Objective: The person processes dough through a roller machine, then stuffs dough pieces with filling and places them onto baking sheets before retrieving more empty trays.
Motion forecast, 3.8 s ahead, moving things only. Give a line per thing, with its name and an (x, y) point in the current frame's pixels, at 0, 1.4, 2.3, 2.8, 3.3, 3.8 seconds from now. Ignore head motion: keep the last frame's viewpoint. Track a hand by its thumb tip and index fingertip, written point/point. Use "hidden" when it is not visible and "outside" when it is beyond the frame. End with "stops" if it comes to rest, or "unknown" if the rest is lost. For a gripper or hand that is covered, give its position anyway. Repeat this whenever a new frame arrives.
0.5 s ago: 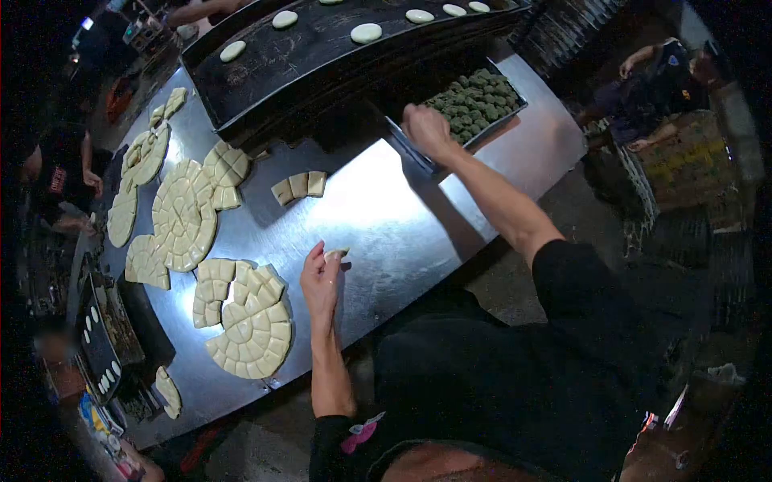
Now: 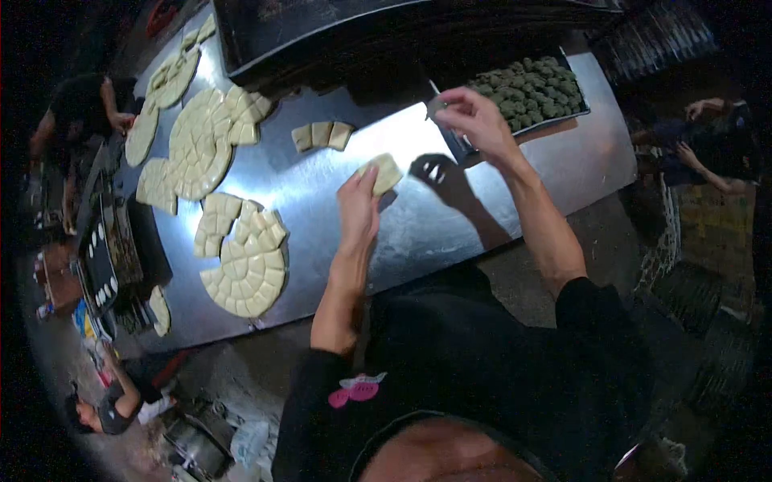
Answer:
pale dough piece: (382, 174) (210, 291) (377, 271) (370, 209) (359, 107) outside
left hand: (371, 168)/(380, 162) (189, 278)/(218, 273) (318, 251)/(325, 241) (251, 310)/(256, 301) (317, 226)/(306, 207) (373, 275)/(378, 257)
right hand: (438, 114)/(438, 102) (226, 295)/(214, 296) (388, 280)/(382, 272) (344, 249)/(340, 225) (365, 266)/(371, 251) outside

